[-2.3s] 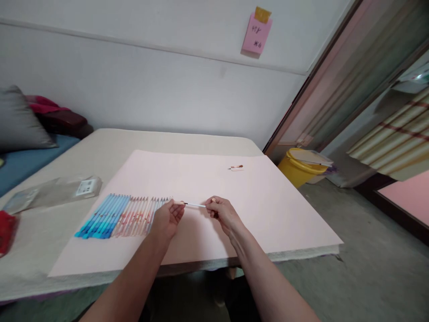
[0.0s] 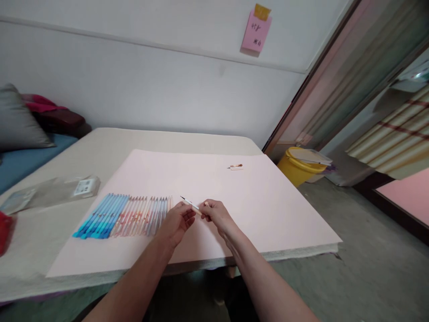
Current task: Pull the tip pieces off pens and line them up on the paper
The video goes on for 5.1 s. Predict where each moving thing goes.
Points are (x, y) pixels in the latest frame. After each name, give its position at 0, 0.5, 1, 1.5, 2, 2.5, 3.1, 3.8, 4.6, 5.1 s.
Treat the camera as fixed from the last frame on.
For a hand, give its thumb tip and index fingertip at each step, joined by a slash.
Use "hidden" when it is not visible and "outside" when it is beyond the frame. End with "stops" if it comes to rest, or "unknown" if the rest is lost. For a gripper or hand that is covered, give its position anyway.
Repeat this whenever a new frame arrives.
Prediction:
cream pen with brown cap: (192, 206) (193, 208) (193, 210) (197, 211) (197, 214) (193, 211) (191, 209) (229, 182) (238, 172) (239, 171)
thin white pen refill: (192, 205) (192, 207) (191, 209) (195, 214) (196, 216) (191, 210) (190, 208) (228, 184) (237, 174) (243, 178)
left hand: (193, 206)/(189, 207) (193, 205)/(190, 208) (191, 204)/(187, 207) (197, 210)/(194, 211) (199, 210)/(196, 212) (200, 211)/(197, 212) (201, 212)/(199, 213) (199, 208)/(196, 208) (204, 206)/(201, 205) (204, 204)/(201, 205)
right hand: (202, 210)/(202, 212) (202, 210)/(202, 213) (201, 212)/(199, 211) (200, 212)/(196, 207) (195, 212)/(194, 216) (196, 216)/(190, 216) (199, 216)/(192, 212) (235, 185)/(229, 183) (240, 174)/(237, 172) (249, 182)/(247, 181)

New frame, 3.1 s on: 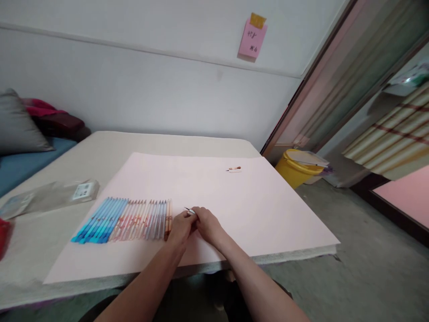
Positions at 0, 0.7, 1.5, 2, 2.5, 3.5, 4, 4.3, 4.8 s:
cream pen with brown cap: (191, 212) (228, 184) (236, 175) stops
thin white pen refill: (190, 211) (227, 187) (236, 176) (242, 181) (240, 183) (240, 182) (239, 184) (239, 179) (238, 178)
left hand: (201, 215)/(198, 216) (198, 211)/(196, 211) (204, 209)/(201, 208) (203, 207)/(200, 207) (197, 207)/(195, 209) stops
right hand: (199, 219)/(191, 215) (234, 188)/(228, 186) (239, 176)/(236, 175) (248, 185)/(246, 184) (239, 184)/(239, 182) (226, 193)/(228, 193) (242, 192)/(239, 187) (238, 185)/(237, 182) (237, 182)/(237, 184)

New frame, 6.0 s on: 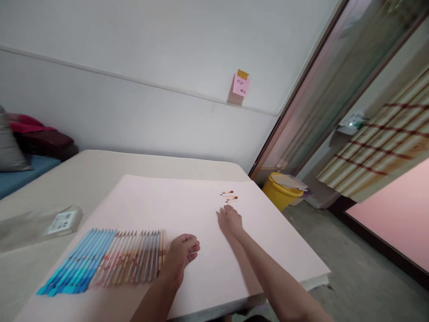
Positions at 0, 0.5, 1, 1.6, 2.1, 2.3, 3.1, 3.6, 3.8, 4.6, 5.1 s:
peach pen with brown cap: (161, 252) (161, 252) (161, 252) (165, 245) (186, 231) (186, 232) (187, 235) (187, 233) (186, 236) (185, 238) (178, 234)
left hand: (198, 237)/(197, 239) (201, 263)/(202, 264) (164, 248)/(166, 250) (180, 253)/(178, 260) (194, 237)/(191, 240) (190, 232)/(187, 233) (184, 226)/(184, 224) (187, 230)/(187, 225) (186, 229)/(184, 231) (181, 227)/(178, 229) (169, 227)/(169, 228)
right hand: (222, 210)/(222, 210) (203, 222)/(199, 221) (208, 231)/(203, 231) (210, 232)/(205, 233) (193, 247)/(190, 240) (195, 248)/(191, 241) (194, 243)/(193, 252) (194, 243)/(193, 252) (193, 243)/(192, 254) (194, 245)/(195, 255) (199, 242)/(198, 250)

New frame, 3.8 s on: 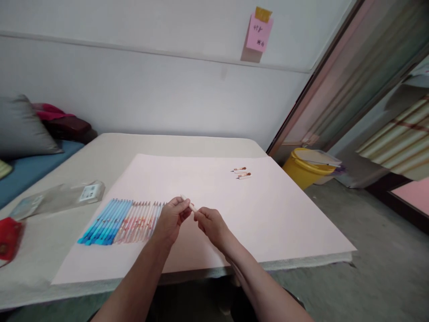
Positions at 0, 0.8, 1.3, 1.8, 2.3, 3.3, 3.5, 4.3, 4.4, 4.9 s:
peach pen with brown cap: (190, 207) (189, 208) (183, 205) (184, 204) (185, 205) (195, 211) (198, 216) (198, 213) stops
left hand: (189, 200)/(188, 202) (185, 198)/(182, 200) (175, 198)/(174, 200) (178, 200)/(176, 201) (183, 201)/(181, 202) (190, 207)/(187, 207) (195, 210)/(192, 210) (202, 213)/(201, 214) stops
right hand: (197, 213)/(196, 222) (198, 215)/(198, 223) (203, 212)/(201, 219) (212, 208)/(211, 208) (219, 204)/(220, 204) (208, 204)/(207, 212) (210, 204)/(208, 207) (200, 213)/(199, 218) (200, 216)/(198, 219) (202, 219)/(197, 215)

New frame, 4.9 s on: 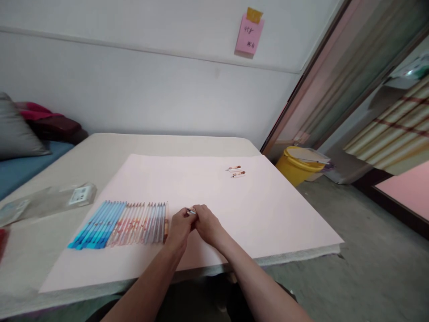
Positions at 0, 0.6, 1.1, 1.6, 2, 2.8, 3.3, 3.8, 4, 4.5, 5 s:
peach pen with brown cap: (191, 212) (190, 211) (202, 200) (190, 206) (193, 208) (177, 200) (178, 200) (177, 200) (178, 201) (182, 202) (186, 204)
left hand: (198, 214)/(197, 215) (196, 213)/(195, 213) (189, 206)/(185, 203) (196, 205)/(195, 205) (193, 203)/(191, 205) (170, 198)/(168, 198) (170, 199)/(168, 199) (170, 198)/(168, 199) (170, 199)/(168, 199) (175, 200)/(172, 201) (179, 201)/(176, 203)
right hand: (197, 219)/(192, 215) (195, 216)/(191, 213) (210, 205)/(204, 201) (196, 213)/(193, 210) (196, 211)/(191, 206) (212, 224)/(210, 227) (214, 215)/(209, 215) (208, 211)/(205, 211) (207, 209)/(205, 210) (201, 208)/(199, 213) (199, 208)/(198, 213)

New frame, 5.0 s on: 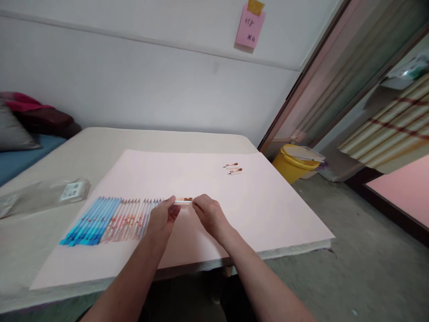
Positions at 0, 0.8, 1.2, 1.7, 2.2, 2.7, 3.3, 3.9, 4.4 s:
peach pen with brown cap: (182, 200) (185, 201) (186, 204) (190, 207) (187, 205) (188, 205) (185, 201) (190, 199) (189, 199)
left hand: (175, 197)/(172, 199) (176, 198)/(174, 199) (184, 200)/(181, 200) (188, 200)/(185, 202) (185, 200)/(183, 201) (182, 200)/(180, 201) (167, 192)/(171, 196) (148, 181)/(146, 181) (158, 181)/(154, 182)
right hand: (195, 204)/(193, 209) (201, 202)/(197, 199) (194, 211)/(192, 204) (195, 216)/(196, 204) (192, 204)/(193, 200) (197, 192)/(191, 200) (193, 198)/(194, 199) (197, 196)/(197, 197) (196, 196)/(198, 197)

